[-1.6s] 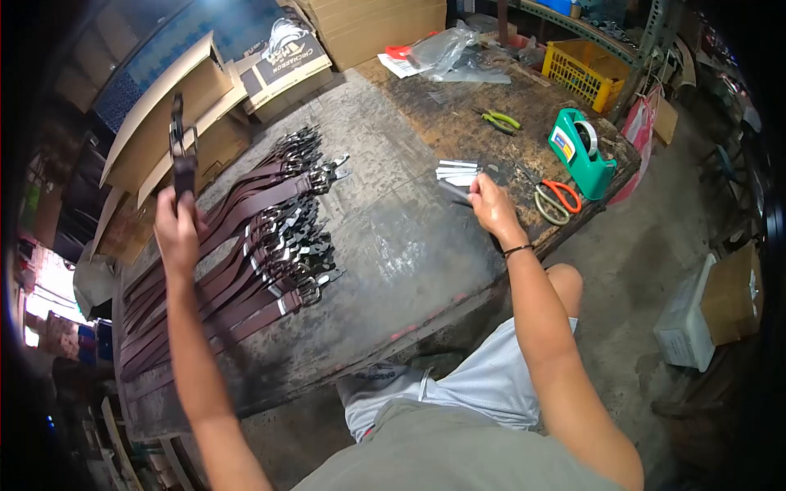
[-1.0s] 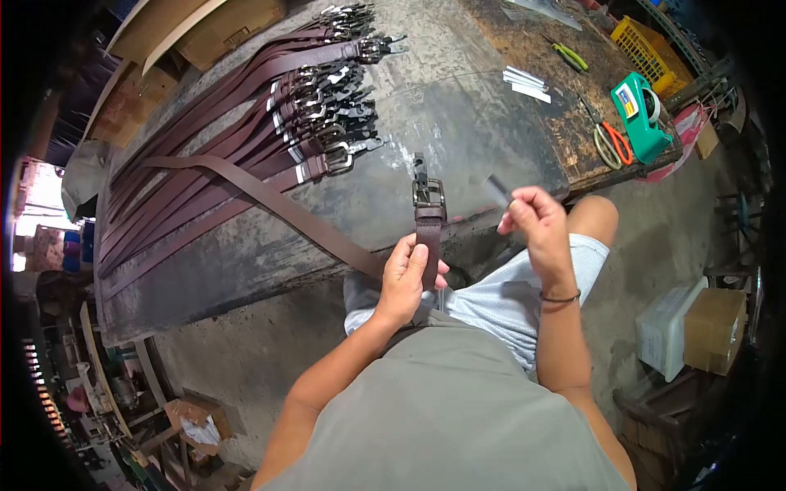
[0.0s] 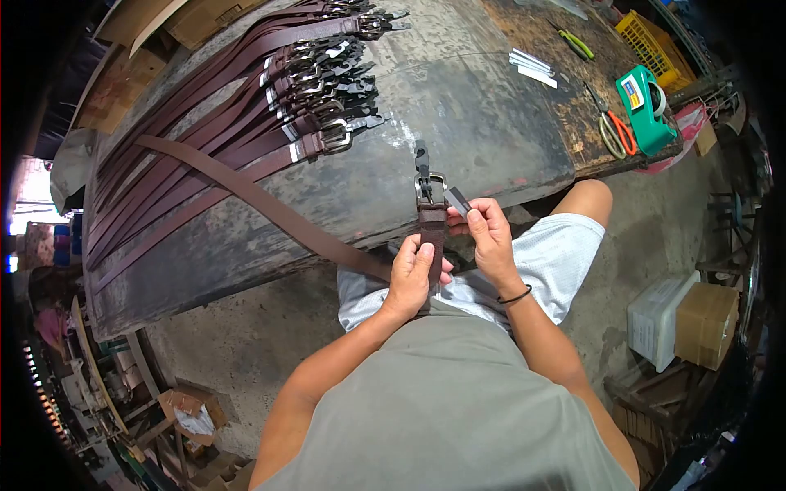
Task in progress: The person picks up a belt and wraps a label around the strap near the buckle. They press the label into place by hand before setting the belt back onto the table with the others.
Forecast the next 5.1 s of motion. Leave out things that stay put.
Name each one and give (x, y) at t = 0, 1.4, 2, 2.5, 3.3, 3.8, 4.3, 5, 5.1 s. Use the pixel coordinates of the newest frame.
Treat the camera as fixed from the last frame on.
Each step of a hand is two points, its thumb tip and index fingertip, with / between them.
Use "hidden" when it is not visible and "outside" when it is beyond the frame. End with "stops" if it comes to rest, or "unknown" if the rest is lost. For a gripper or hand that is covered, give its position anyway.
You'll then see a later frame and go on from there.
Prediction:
white and dark paper label: (457, 203) (436, 220) (442, 244) stops
left hand: (428, 242)/(436, 241) (442, 261)/(446, 252) (438, 250)/(440, 246) (444, 248)/(446, 241) (441, 243)/(449, 241) stops
right hand: (472, 210)/(461, 208) (453, 226)/(453, 232) (462, 244)/(465, 246) (460, 240)/(468, 230) (457, 236)/(461, 241) (463, 239)/(460, 240) stops

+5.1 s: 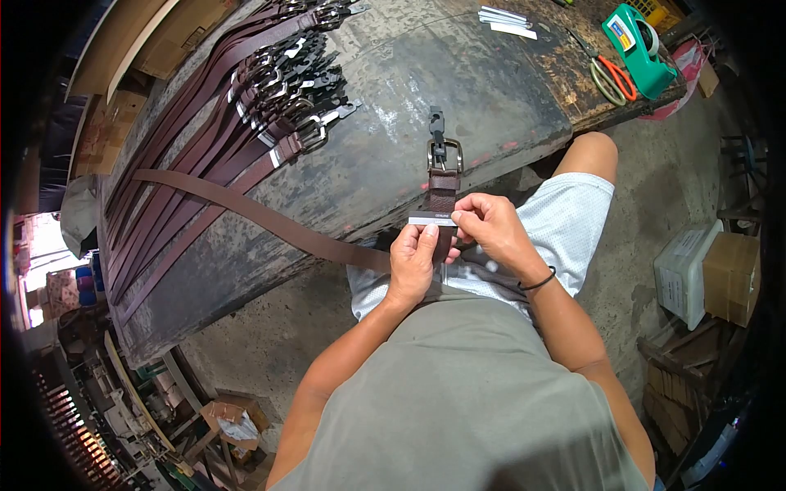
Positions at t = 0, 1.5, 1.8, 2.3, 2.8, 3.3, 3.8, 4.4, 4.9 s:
left hand: (430, 223)/(442, 228) (429, 221)/(439, 227) (429, 222)/(438, 226) (421, 225)/(432, 227) (412, 228)/(420, 231) (410, 223)/(414, 227) (417, 227)/(429, 229) stops
right hand: (456, 214)/(455, 216) (458, 216)/(454, 216) (455, 218)/(452, 217) (444, 224)/(448, 229) (438, 227)/(443, 233) (438, 226)/(443, 232) (439, 226)/(442, 231) (444, 224)/(443, 228) (444, 225)/(440, 223)

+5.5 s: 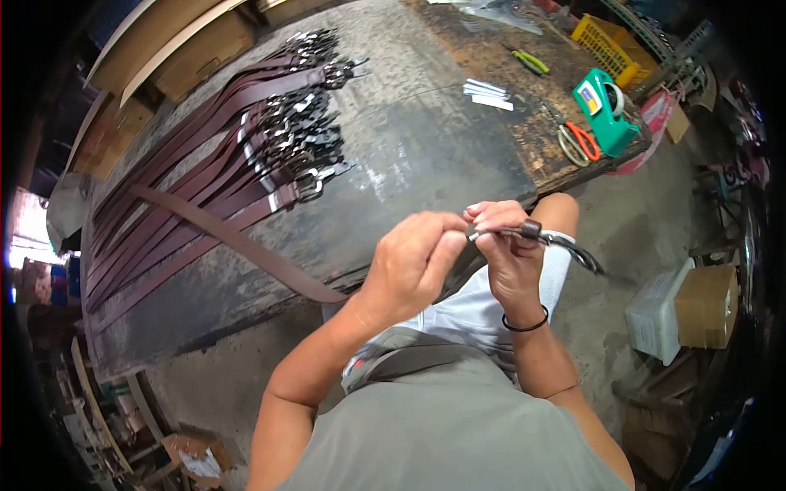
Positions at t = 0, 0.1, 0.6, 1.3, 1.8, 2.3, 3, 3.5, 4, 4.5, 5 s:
brown leather belt with metal buckle: (292, 276) (294, 283) (304, 288) stops
white and dark paper label: (473, 233) (475, 237) (423, 270) stops
left hand: (466, 244)/(465, 237) (468, 248)/(466, 244) (415, 270)/(425, 280) (415, 268)/(422, 277) stops
right hand: (470, 243)/(481, 231) (478, 237)/(481, 228) (423, 265)/(423, 269) (428, 264)/(433, 276) (437, 266)/(434, 271) (433, 268)/(433, 277) stops

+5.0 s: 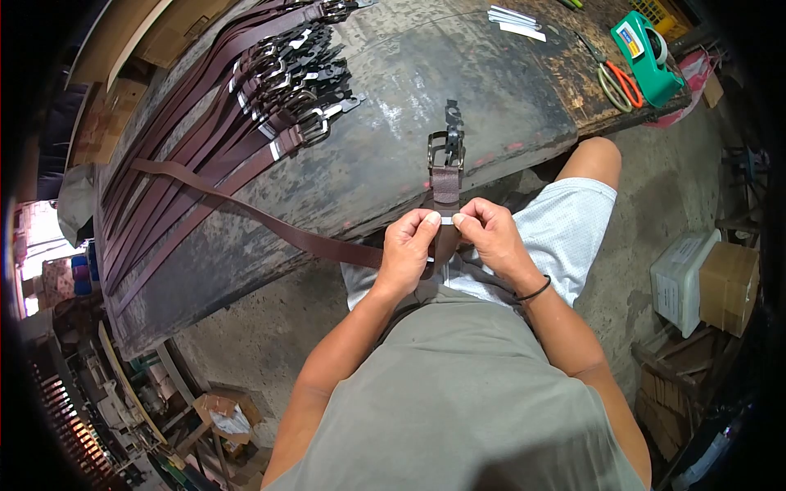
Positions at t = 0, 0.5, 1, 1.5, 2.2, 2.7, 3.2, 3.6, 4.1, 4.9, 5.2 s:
brown leather belt with metal buckle: (312, 243) (311, 243) (312, 244) (312, 244) (313, 245) (314, 244) (317, 245) (302, 238) (296, 234) stops
right hand: (456, 217)/(459, 226) (456, 218)/(461, 225) (457, 217)/(461, 225) (455, 219)/(463, 228) (451, 211)/(456, 222) (451, 211)/(453, 221) (483, 207)/(477, 199) (682, 125)/(676, 124) (674, 68)/(671, 74) (676, 77)/(682, 77) (680, 85)/(684, 86)

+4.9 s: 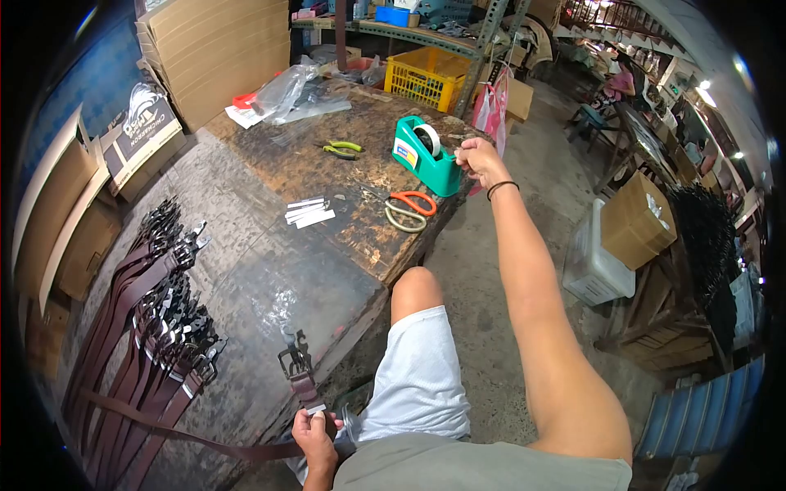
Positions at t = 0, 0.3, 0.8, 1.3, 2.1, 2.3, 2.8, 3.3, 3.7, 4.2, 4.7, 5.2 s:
small piece of clear tape: (454, 156) (456, 158) (459, 162) (445, 300) (458, 324) (454, 328) (450, 334) (456, 333) (335, 399) (323, 402) stops
right hand: (454, 153)/(460, 146) (458, 158)/(465, 153) (456, 164)/(465, 149) (447, 297)/(444, 275) (455, 326)/(460, 317) (458, 324)/(456, 327) (449, 335)/(451, 333) (452, 333)/(454, 331) (338, 396)/(341, 394) (325, 400)/(332, 398) stops

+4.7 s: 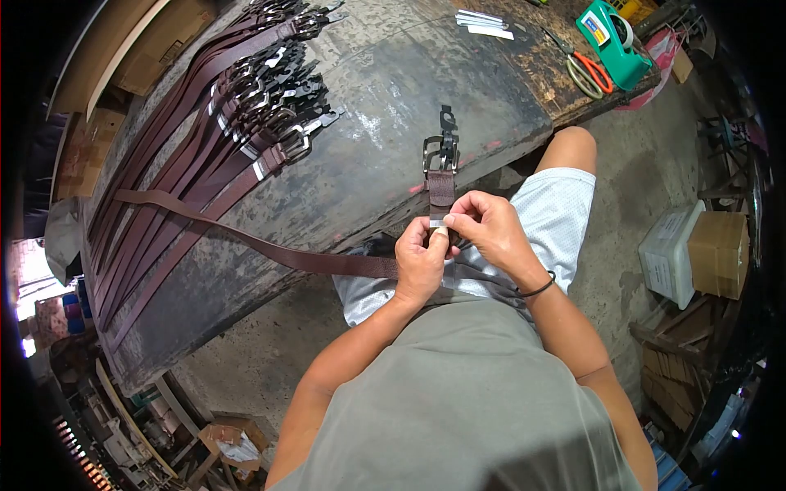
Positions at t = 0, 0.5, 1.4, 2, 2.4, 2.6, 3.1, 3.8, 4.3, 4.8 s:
left hand: (443, 225)/(446, 226) (443, 226)/(447, 227) (443, 226)/(447, 227) (444, 225)/(447, 226) (442, 225)/(446, 226) (440, 225)/(444, 225) (440, 226)/(444, 225) (435, 216)/(445, 227) (429, 211)/(441, 225) (430, 206)/(443, 220)
right hand: (451, 216)/(455, 219) (451, 215)/(456, 219) (451, 216)/(456, 219) (451, 215)/(457, 218) (452, 213)/(464, 201) (454, 210)/(462, 194) (446, 215)/(457, 184) (446, 213)/(455, 183) (465, 245)/(463, 213) (454, 260)/(466, 207)

